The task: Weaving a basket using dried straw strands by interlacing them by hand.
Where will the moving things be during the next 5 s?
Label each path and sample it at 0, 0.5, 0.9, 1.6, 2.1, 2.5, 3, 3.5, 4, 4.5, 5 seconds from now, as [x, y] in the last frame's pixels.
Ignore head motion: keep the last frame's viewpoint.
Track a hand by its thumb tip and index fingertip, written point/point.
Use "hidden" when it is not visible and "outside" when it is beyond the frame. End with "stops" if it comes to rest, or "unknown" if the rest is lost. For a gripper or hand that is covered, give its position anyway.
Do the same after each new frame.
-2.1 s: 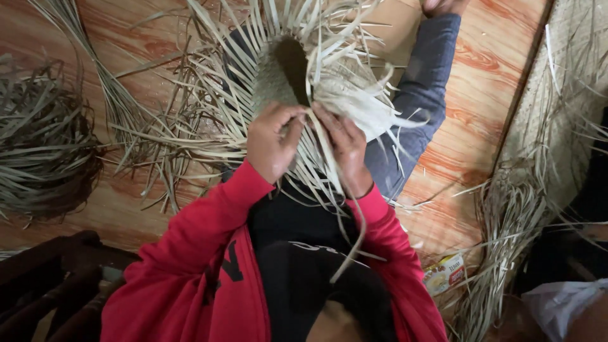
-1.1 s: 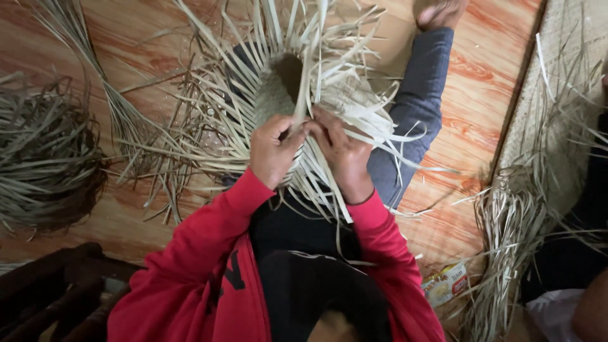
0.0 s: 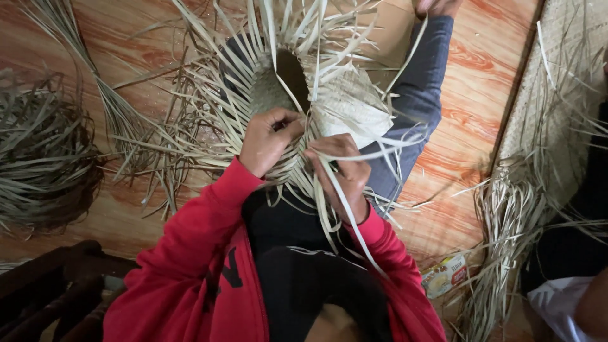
left hand: [304, 125]/[304, 119] [287, 131]/[296, 116] [149, 134]/[156, 113] [294, 111]/[294, 112] [301, 121]/[305, 118] [302, 121]/[306, 115] [308, 121]/[309, 127] [311, 126]/[313, 121] [306, 127]/[311, 122] [300, 125]/[310, 118] [308, 120]/[310, 115]
right hand: [303, 156]/[308, 149] [296, 150]/[286, 142] [310, 138]/[300, 121] [304, 139]/[292, 134] [308, 126]/[303, 114] [320, 140]/[310, 136] [310, 118]/[312, 110] [315, 132]/[323, 133] [304, 144]/[306, 140] [312, 128]/[309, 123] [328, 157]/[317, 144]

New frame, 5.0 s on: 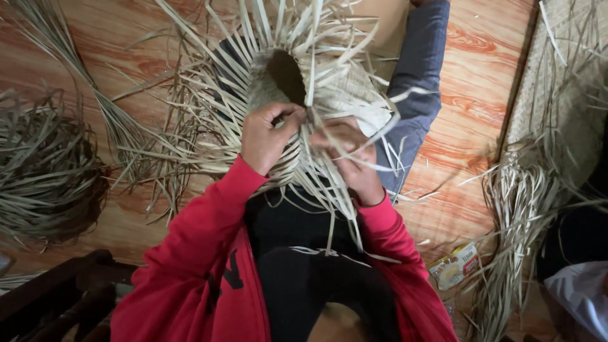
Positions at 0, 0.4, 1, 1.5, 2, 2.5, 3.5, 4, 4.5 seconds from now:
partly woven straw basket: [313, 97] [313, 95] [319, 105] [314, 107] [341, 43] [350, 34] [360, 32] [358, 36] [351, 48]
left hand: [300, 117]/[301, 112] [211, 149]/[224, 115] [308, 197]/[283, 111] [253, 156]/[266, 129] [317, 50]/[322, 56] [294, 63]/[345, 9] outside [389, 29]/outside [361, 46]/[336, 40]
right hand: [321, 153]/[309, 140] [307, 147]/[316, 148] [327, 176]/[329, 161] [346, 182]/[351, 138] [364, 117]/[382, 97] [394, 147]/[424, 118] [423, 183]/[440, 160] [441, 186]/[454, 170] [319, 155]/[279, 113]

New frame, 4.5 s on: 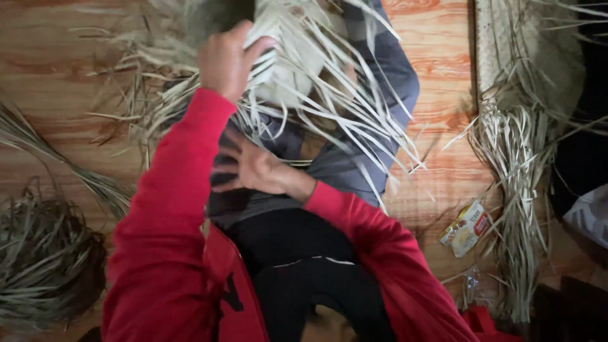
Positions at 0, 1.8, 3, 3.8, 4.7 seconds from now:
partly woven straw basket: [264, 48] [257, 121] [255, 114] [253, 116] [252, 119]
left hand: [272, 42]/[247, 45] [224, 188]/[221, 172] [228, 142]/[215, 129] [227, 139]/[213, 128] [227, 140]/[219, 137]
right hand: [263, 160]/[220, 130] [311, 236]/[289, 203] [249, 188]/[232, 163] [248, 189]/[233, 166] [247, 189]/[237, 169]

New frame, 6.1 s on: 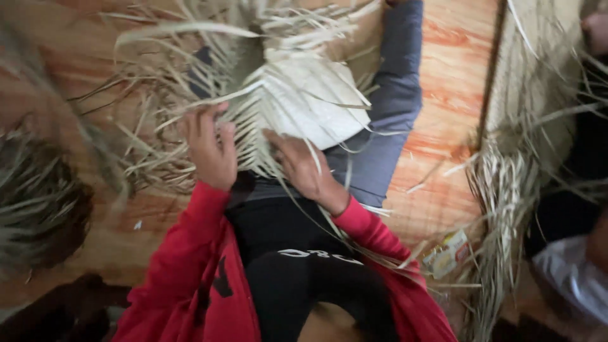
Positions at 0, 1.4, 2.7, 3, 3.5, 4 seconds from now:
partly woven straw basket: [290, 97] [289, 96] [289, 105] [286, 104] [310, 89] [312, 112]
left hand: [226, 122]/[222, 105] [265, 107]/[259, 129] [252, 158]/[238, 153] [251, 159]/[237, 157] [273, 148]/[262, 140] [268, 201]/[289, 184]
right hand: [274, 156]/[268, 136] [294, 193]/[275, 183] [297, 178]/[279, 149] [291, 185]/[286, 150] [316, 164]/[331, 119] [386, 163]/[391, 138]

